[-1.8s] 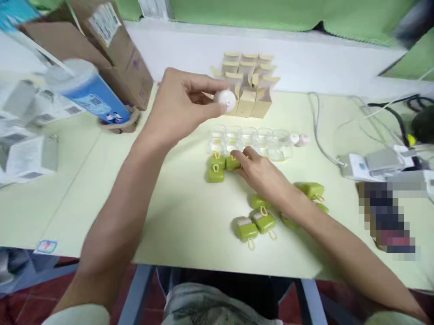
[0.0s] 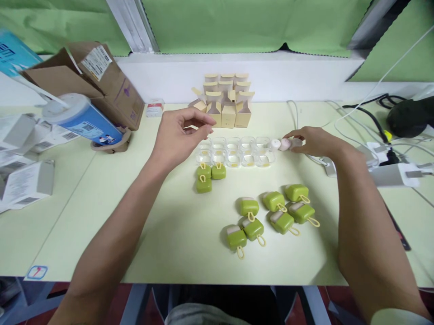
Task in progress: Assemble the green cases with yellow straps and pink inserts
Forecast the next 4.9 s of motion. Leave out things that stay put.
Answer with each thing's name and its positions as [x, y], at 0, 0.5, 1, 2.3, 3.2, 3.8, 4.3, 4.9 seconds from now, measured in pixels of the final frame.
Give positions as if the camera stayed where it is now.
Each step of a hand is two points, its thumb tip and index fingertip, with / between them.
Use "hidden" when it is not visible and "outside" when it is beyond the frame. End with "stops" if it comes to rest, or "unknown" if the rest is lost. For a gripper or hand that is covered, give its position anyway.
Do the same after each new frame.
green case with yellow strap: [249, 207] [249, 207] [244, 181] [231, 151] [225, 144] [237, 146] [229, 178] [215, 188]
pink insert: hidden hidden hidden [239, 141] [277, 148] [276, 151] [275, 155] [275, 155]
left hand: [214, 129]/[213, 126] [213, 130]/[215, 127] [223, 137]/[225, 135] [235, 142]/[237, 145] [232, 152]/[231, 137] [240, 159]/[245, 126] [202, 171]/[195, 156] [207, 194]/[200, 183]
right hand: [291, 148]/[282, 141] [258, 205]/[243, 190] [248, 190]/[238, 181] [230, 148]/[230, 135] [280, 157]/[279, 152] [254, 138]/[254, 144] [232, 185]/[228, 164] [226, 192]/[224, 184]

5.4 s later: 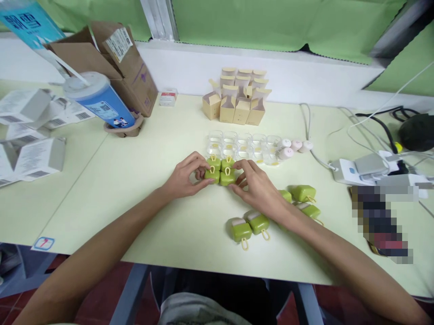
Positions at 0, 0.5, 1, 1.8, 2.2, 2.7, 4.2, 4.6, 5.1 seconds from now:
green case with yellow strap: [240, 230] [240, 230] [235, 190] [235, 185] [233, 185] [233, 184] [243, 166] stops
pink insert: hidden hidden hidden [227, 189] [230, 191] [225, 188] [227, 199] [236, 170] [310, 150]
left hand: [216, 186]/[210, 171] [215, 180]/[209, 167] [216, 206]/[229, 171] [227, 190]/[231, 180] [227, 193]/[232, 184] [226, 192]/[226, 181] [230, 204]/[233, 196] [243, 178]/[237, 164] [239, 114]/[232, 104]
right hand: [232, 184]/[232, 173] [230, 192]/[232, 185] [228, 203]/[224, 186] [228, 187]/[223, 178] [230, 187]/[219, 176] [226, 188]/[220, 177] [253, 172]/[244, 166] [235, 191]/[238, 165] [312, 151]/[313, 149]

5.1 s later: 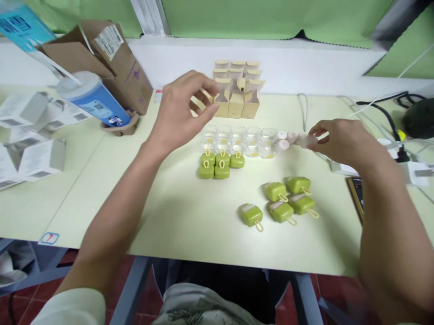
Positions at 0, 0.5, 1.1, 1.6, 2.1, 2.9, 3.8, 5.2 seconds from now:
pink insert: [307, 141] [296, 144] stops
green case with yellow strap: [252, 215] [252, 215] [252, 215] [261, 151] [252, 138] [266, 157] [262, 146] [238, 171]
pink insert: hidden hidden hidden [243, 151] [237, 139] [251, 151] [245, 145] [224, 123]
left hand: [227, 106]/[221, 95] [227, 118]/[222, 116] [223, 117]/[221, 114] [246, 158]/[250, 148] [249, 142]/[254, 132] [261, 153]/[262, 152] [257, 150]/[249, 142] [239, 127]/[234, 119]
right hand: [308, 142]/[310, 140] [296, 148]/[293, 143] [268, 186]/[266, 175] [259, 162]/[259, 140] [253, 139]/[253, 127] [264, 138]/[261, 144] [260, 142]/[257, 136] [245, 177]/[237, 168]

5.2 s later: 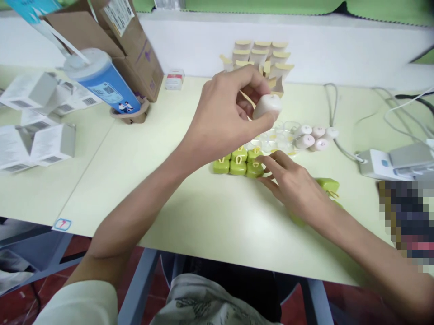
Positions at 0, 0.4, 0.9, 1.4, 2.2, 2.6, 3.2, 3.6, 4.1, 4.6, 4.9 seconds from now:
pink insert: [268, 107] [288, 121] [362, 137] [342, 143] [338, 143] [341, 141] stops
green case with yellow strap: [299, 192] [299, 192] [299, 192] [299, 192] [299, 192] [299, 192] [295, 189] [309, 139] [304, 140] [299, 141] [311, 125]
pink insert: hidden hidden hidden hidden hidden hidden hidden [293, 137] [294, 146] [293, 128] [295, 111]
left hand: [272, 116]/[268, 105] [286, 135]/[276, 118] [255, 178]/[278, 155] [257, 174]/[275, 152] [254, 176]/[272, 152] [253, 173]/[272, 154] [279, 149]/[279, 133] [307, 154]/[306, 133] [311, 149]/[298, 145] [308, 134]/[292, 128] [299, 118]/[291, 112]
right hand: [264, 174]/[254, 163] [278, 154]/[283, 110] [350, 141]/[351, 135] [329, 144]/[340, 137] [315, 149]/[331, 121] [319, 144]/[325, 122] [289, 193]/[288, 184] [302, 143]/[306, 128] [306, 139]/[282, 134] [300, 131]/[286, 118] [299, 139]/[300, 105]

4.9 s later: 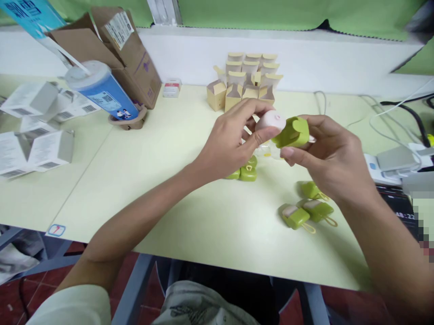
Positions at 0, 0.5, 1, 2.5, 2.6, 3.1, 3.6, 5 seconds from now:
green case with yellow strap: [293, 133] [271, 166] [265, 161] stops
pink insert: [271, 122] [267, 117] [264, 119] [301, 156] stops
green case with yellow strap: [311, 190] [311, 190] [311, 190] [311, 190] [311, 190] [311, 190] [317, 163] [281, 158]
pink insert: hidden hidden hidden hidden hidden hidden [306, 161] [273, 146]
left hand: [281, 126]/[275, 120] [283, 118]/[271, 112] [282, 122]/[269, 117] [260, 136]/[277, 117] [260, 136]/[277, 117] [260, 138]/[277, 122] [282, 154]/[290, 136] [285, 149]/[283, 142]
right hand: [283, 145]/[284, 114] [274, 170]/[269, 167] [273, 166]/[262, 152] [300, 157]/[301, 152] [300, 157]/[301, 152] [300, 171]/[322, 171] [305, 163]/[306, 157] [279, 137]/[276, 142]

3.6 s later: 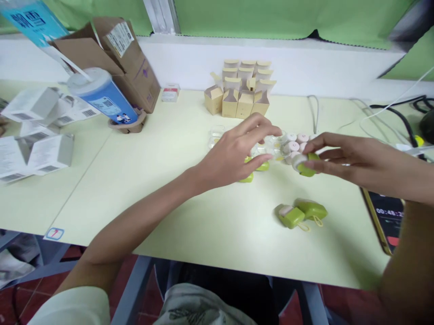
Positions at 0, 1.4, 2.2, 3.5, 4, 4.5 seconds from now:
green case with yellow strap: [309, 164] [274, 160] [267, 181] [261, 177] stops
pink insert: [298, 162] [266, 149] [258, 125] [299, 147] [315, 163] [307, 159]
left hand: [274, 156]/[281, 139] [277, 151]/[276, 145] [267, 132]/[268, 118] [285, 154]/[283, 138] [260, 134]/[270, 126] [262, 130]/[271, 121]
right hand: [298, 164]/[299, 158] [272, 140]/[269, 145] [271, 185]/[267, 182] [290, 155]/[292, 140] [313, 164]/[312, 158] [304, 162]/[304, 152]

